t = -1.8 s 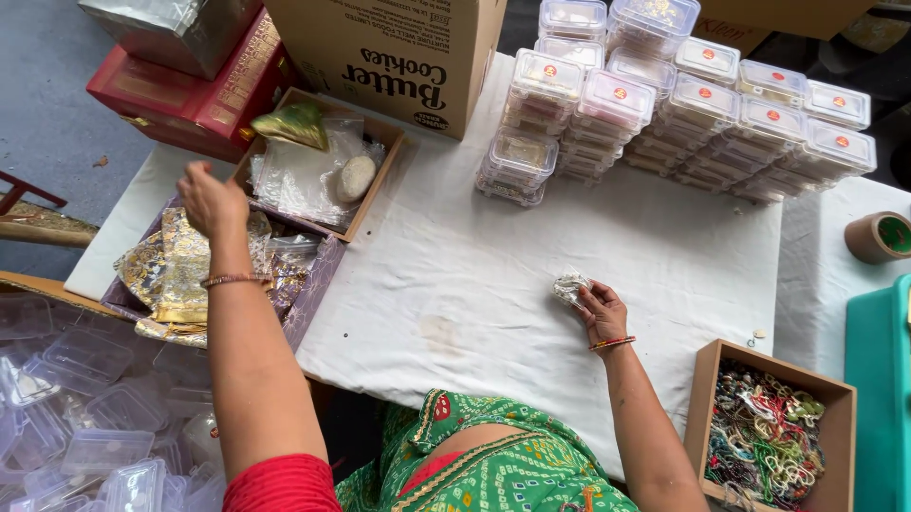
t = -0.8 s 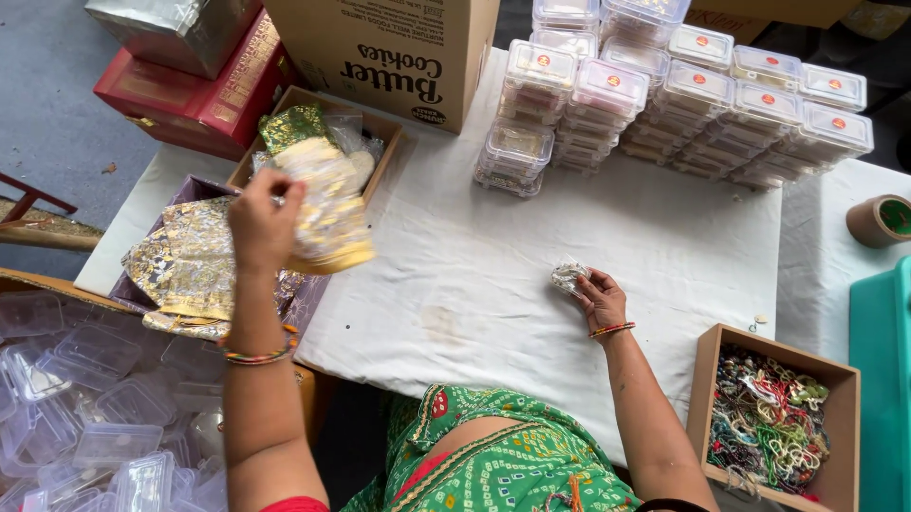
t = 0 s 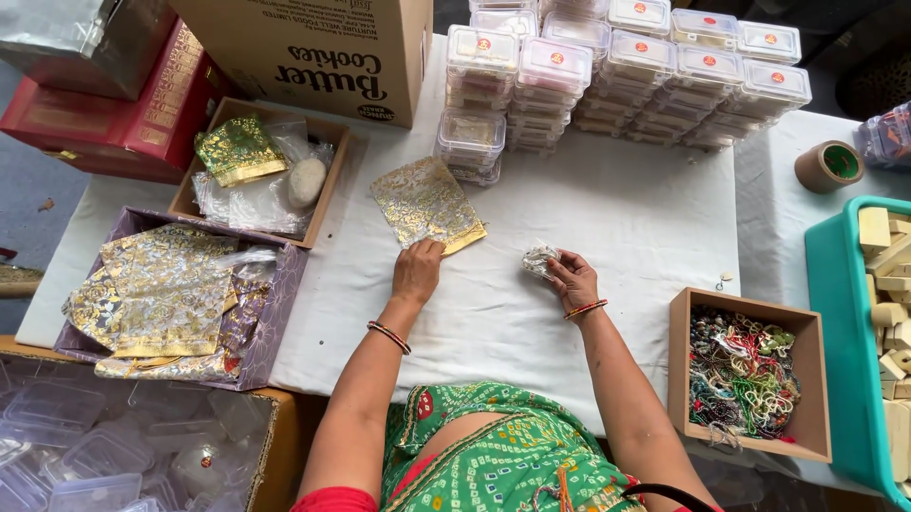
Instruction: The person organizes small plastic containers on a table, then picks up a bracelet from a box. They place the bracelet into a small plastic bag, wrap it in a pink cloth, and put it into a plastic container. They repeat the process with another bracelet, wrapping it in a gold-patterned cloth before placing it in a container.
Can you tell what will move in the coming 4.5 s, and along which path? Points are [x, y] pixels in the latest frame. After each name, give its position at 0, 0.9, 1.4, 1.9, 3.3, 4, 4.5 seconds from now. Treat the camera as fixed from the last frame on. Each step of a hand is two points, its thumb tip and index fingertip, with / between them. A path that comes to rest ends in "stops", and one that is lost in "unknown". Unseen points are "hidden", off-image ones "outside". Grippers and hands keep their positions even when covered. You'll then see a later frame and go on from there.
gold-patterned white cloth pouch: [426, 205] [424, 224] [417, 225] [413, 219] [390, 225] [490, 267] [496, 266]
small silvery wrapped bundle: [539, 262] [477, 254] hidden hidden hidden hidden hidden
left hand: [441, 259]/[442, 250] [446, 273]/[458, 250] [449, 277]/[460, 251] [441, 278]/[454, 251] [423, 289]/[402, 269] [456, 274]/[459, 267] [465, 263]/[466, 258]
right hand: [552, 259]/[554, 249] [476, 249]/[483, 247] [468, 264]/[468, 256] [433, 258]/[422, 241] [433, 222]/[424, 214] [526, 253]/[525, 235] [538, 249]/[535, 242]

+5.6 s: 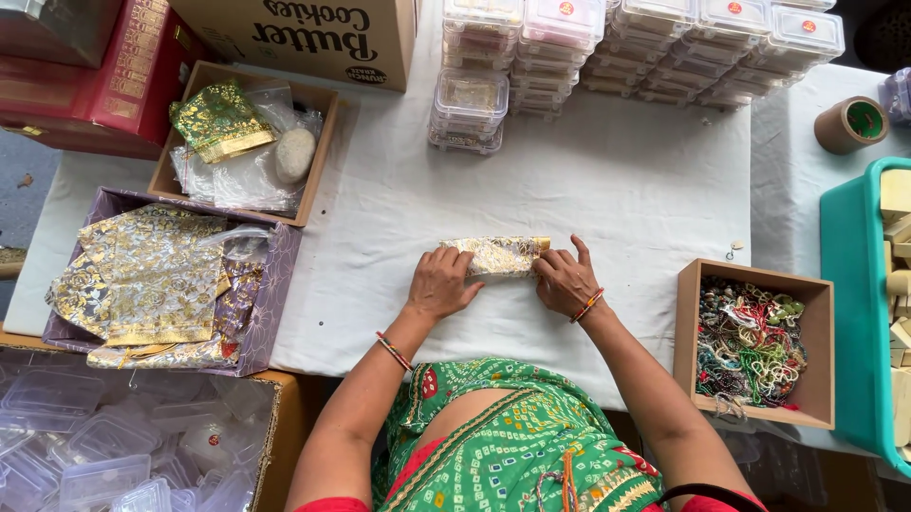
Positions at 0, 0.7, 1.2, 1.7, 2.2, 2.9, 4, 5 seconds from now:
gold-patterned white cloth pouch: [495, 256] [522, 252] [527, 256] [494, 261] [497, 265] [502, 253] [486, 261] [486, 265]
left hand: [480, 282]/[471, 257] [487, 276]/[487, 251] [502, 285]/[519, 275] [494, 258]/[478, 230] [485, 250]/[494, 247] [501, 265]/[498, 251] [488, 274]/[480, 261] [483, 278]/[489, 263]
right hand: [541, 277]/[537, 267] [557, 227]/[552, 219] [541, 200]/[537, 192] [510, 261]/[503, 253] [523, 282]/[508, 275] [511, 251]/[507, 245] [498, 253]/[497, 248] [497, 286]/[495, 259]

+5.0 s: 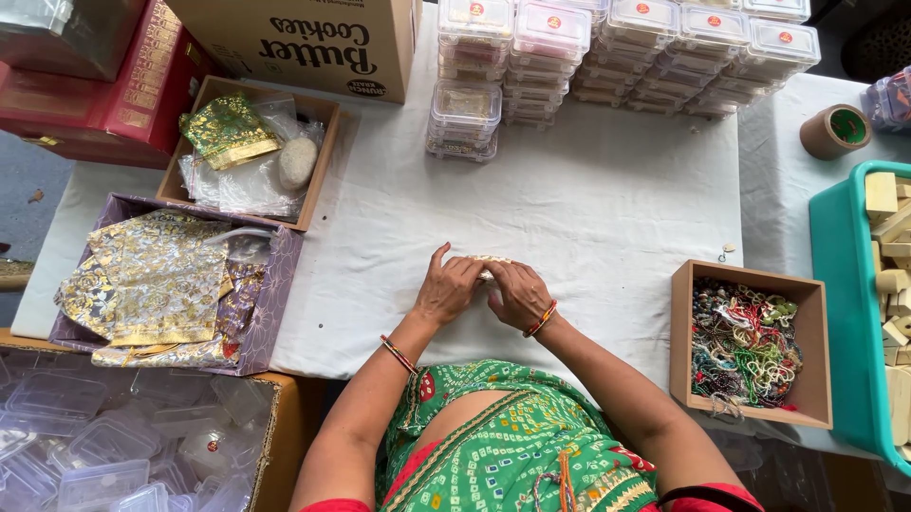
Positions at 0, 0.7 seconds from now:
gold-patterned white cloth pouch: [481, 266] [500, 274]
left hand: [478, 279]/[484, 264] [669, 483]/[677, 506]
right hand: [492, 287]/[489, 259] [511, 267]/[508, 258]

